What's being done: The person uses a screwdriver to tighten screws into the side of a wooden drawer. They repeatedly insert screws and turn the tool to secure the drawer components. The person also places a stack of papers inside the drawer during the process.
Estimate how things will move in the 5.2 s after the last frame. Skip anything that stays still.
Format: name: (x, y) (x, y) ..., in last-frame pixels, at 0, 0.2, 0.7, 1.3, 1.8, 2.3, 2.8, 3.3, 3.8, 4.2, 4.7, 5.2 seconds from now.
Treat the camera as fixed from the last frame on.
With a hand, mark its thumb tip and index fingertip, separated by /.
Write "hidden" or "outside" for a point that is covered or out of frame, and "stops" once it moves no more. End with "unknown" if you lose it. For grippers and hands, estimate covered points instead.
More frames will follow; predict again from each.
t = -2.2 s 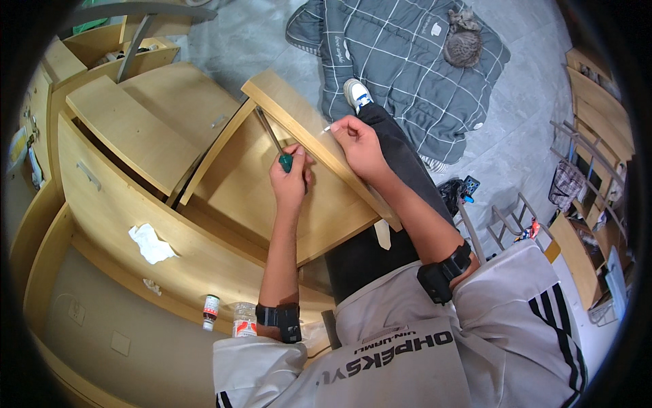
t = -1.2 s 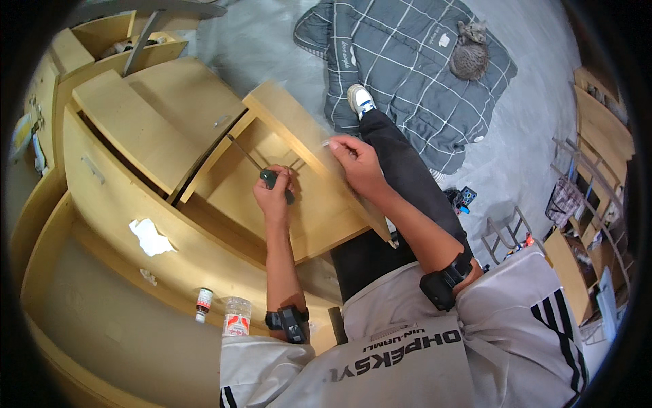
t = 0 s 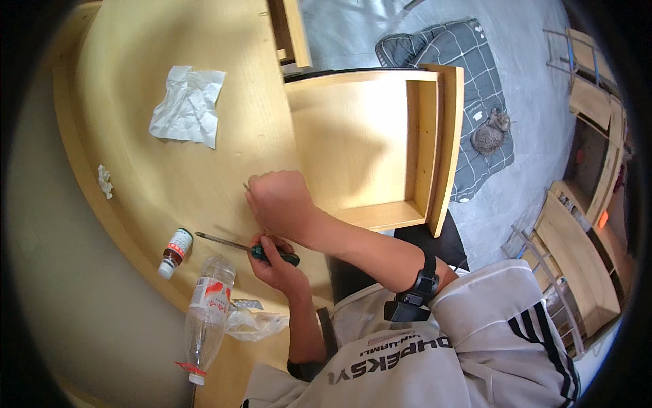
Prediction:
green-handled screwdriver: (251, 249) (255, 256) (373, 213) (376, 189) (381, 184) (386, 182) (383, 181) (377, 183) (373, 179) (369, 184) (370, 182) (367, 178)
left hand: (262, 237)/(266, 234) (270, 244)/(270, 240) (372, 225)/(361, 218) (368, 199)/(360, 191) (371, 194)/(369, 184) (374, 192)/(373, 182) (366, 193)/(360, 179) (361, 192)/(356, 181) (352, 180)/(351, 173) (345, 175)/(343, 182) (352, 186)/(347, 187) (337, 172)/(340, 180)
right hand: (253, 196)/(266, 198) (250, 194)/(261, 195) (370, 179)/(362, 181) (395, 176)/(383, 182) (403, 173)/(392, 177) (409, 172)/(400, 176) (408, 170)/(400, 175) (404, 171)/(395, 176) (405, 169)/(394, 175) (404, 170)/(391, 176) (402, 170)/(390, 177) (440, 162)/(435, 175)

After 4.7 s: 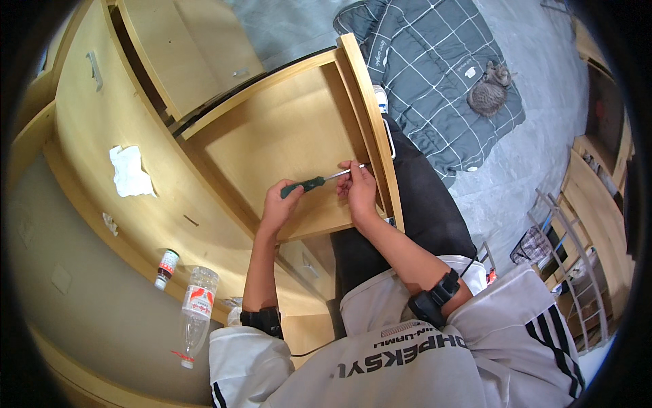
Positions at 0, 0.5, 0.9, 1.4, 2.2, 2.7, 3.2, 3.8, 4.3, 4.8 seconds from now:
left hand: (301, 189)/(298, 190) (283, 178)/(289, 185) (278, 177)/(289, 181) (280, 184)/(286, 184) (277, 180)/(287, 182) (273, 177)/(286, 182) (274, 179)/(283, 182) (276, 181)/(290, 187) (280, 184)/(287, 185) (277, 182)/(287, 178)
right hand: (351, 163)/(339, 172) (399, 143)/(397, 159) (388, 151)/(387, 154) (388, 155)/(387, 155) (388, 150)/(383, 154) stops

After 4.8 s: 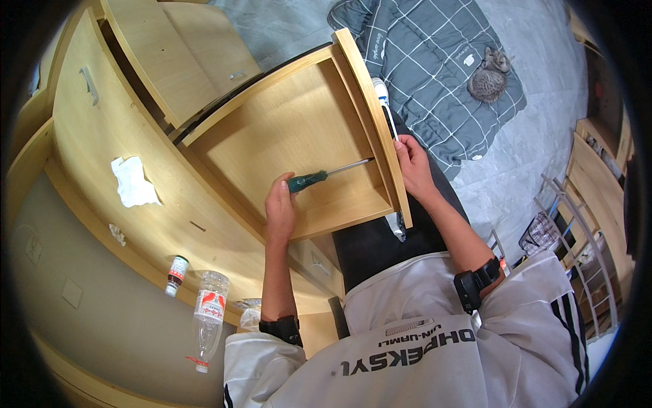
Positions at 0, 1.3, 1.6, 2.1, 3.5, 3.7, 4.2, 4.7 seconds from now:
left hand: (282, 181)/(291, 177) (281, 184)/(290, 188) (277, 187)/(288, 190) (280, 186)/(288, 189) (282, 182)/(291, 188) (281, 185)/(288, 183) (290, 187)/(296, 185) (288, 177)/(294, 177)

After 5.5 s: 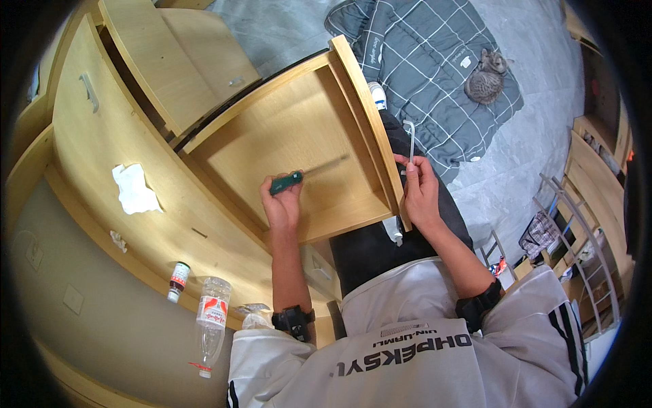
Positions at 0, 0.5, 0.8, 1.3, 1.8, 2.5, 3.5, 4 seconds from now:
green-handled screwdriver: (303, 175) (352, 221) (370, 215) (346, 209) (252, 288) (240, 260) (234, 273) (333, 296)
empty wooden drawer: (297, 149) (297, 149) (297, 149) (297, 149) (297, 149) (297, 149) (297, 149) (284, 170)
silver drawer handle: (412, 144) (410, 144) (411, 143) (424, 145) (337, 159) (211, 211) (202, 224) (202, 224)
long metal screw: hidden hidden hidden (353, 164) (281, 193) (198, 231) stops
left hand: (267, 179)/(276, 179) (357, 169)/(360, 172) (371, 161)/(373, 167) (350, 161)/(351, 169) (226, 250)/(230, 250) (216, 230)/(215, 230) (200, 249)/(199, 246) (303, 269)/(300, 268)
right hand: (409, 163)/(405, 167) (409, 163)/(404, 167) (409, 163)/(405, 167) (418, 160)/(413, 159) (334, 186)/(326, 181) (224, 232)/(234, 236) (410, 131)/(412, 116) (353, 164)/(344, 148)

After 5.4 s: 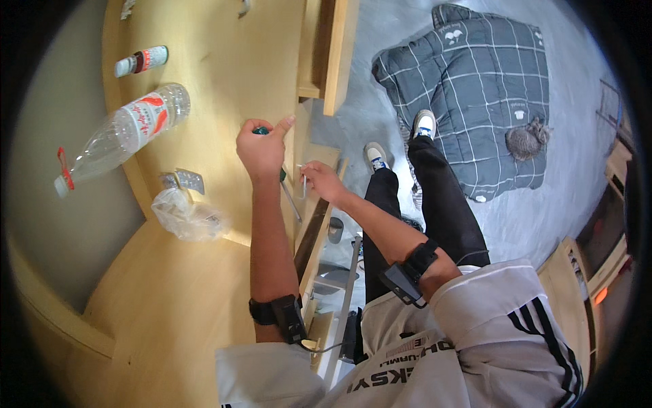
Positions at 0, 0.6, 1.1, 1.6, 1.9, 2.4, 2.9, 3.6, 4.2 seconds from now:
wooden drawer with papers: (304, 178) (312, 178) (316, 179) (318, 179) (320, 180) (325, 183) (336, 183) (354, 185) (362, 186)
left hand: (290, 119)/(271, 133) (293, 108)/(274, 123) (294, 107)/(275, 123) (294, 108)/(274, 124) (293, 109)/(274, 124) (292, 111)/(272, 125) (290, 111)/(271, 126) (287, 106)/(267, 122) (281, 109)/(267, 127)
right hand: (302, 168)/(302, 176) (319, 164)/(316, 172) (326, 166)/(324, 174) (332, 166)/(328, 176) (337, 168)/(334, 176) (350, 171)/(346, 180) (383, 179)/(379, 190) (417, 184)/(413, 195) (429, 192)/(423, 190)

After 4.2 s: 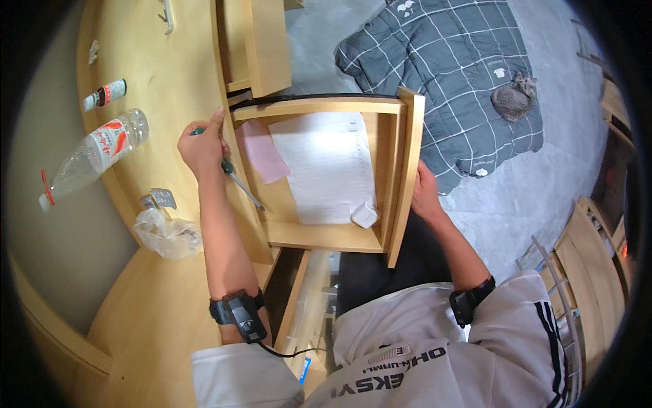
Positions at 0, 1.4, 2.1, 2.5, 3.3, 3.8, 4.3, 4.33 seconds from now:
green-handled screwdriver: (229, 169) (346, 171) (345, 162) (345, 157) (334, 164) stops
left hand: (221, 109)/(212, 129) (297, 170)/(308, 169) (295, 160)/(309, 151) (296, 146)/(313, 151) (291, 155)/(304, 169) (283, 148)/(295, 164) stops
right hand: (408, 167)/(403, 167) (372, 159)/(357, 166) (375, 157)/(360, 160) (375, 155)/(361, 157) (371, 156)/(355, 160) (369, 153)/(350, 156) (351, 184)/(342, 181) (350, 179)/(340, 177)

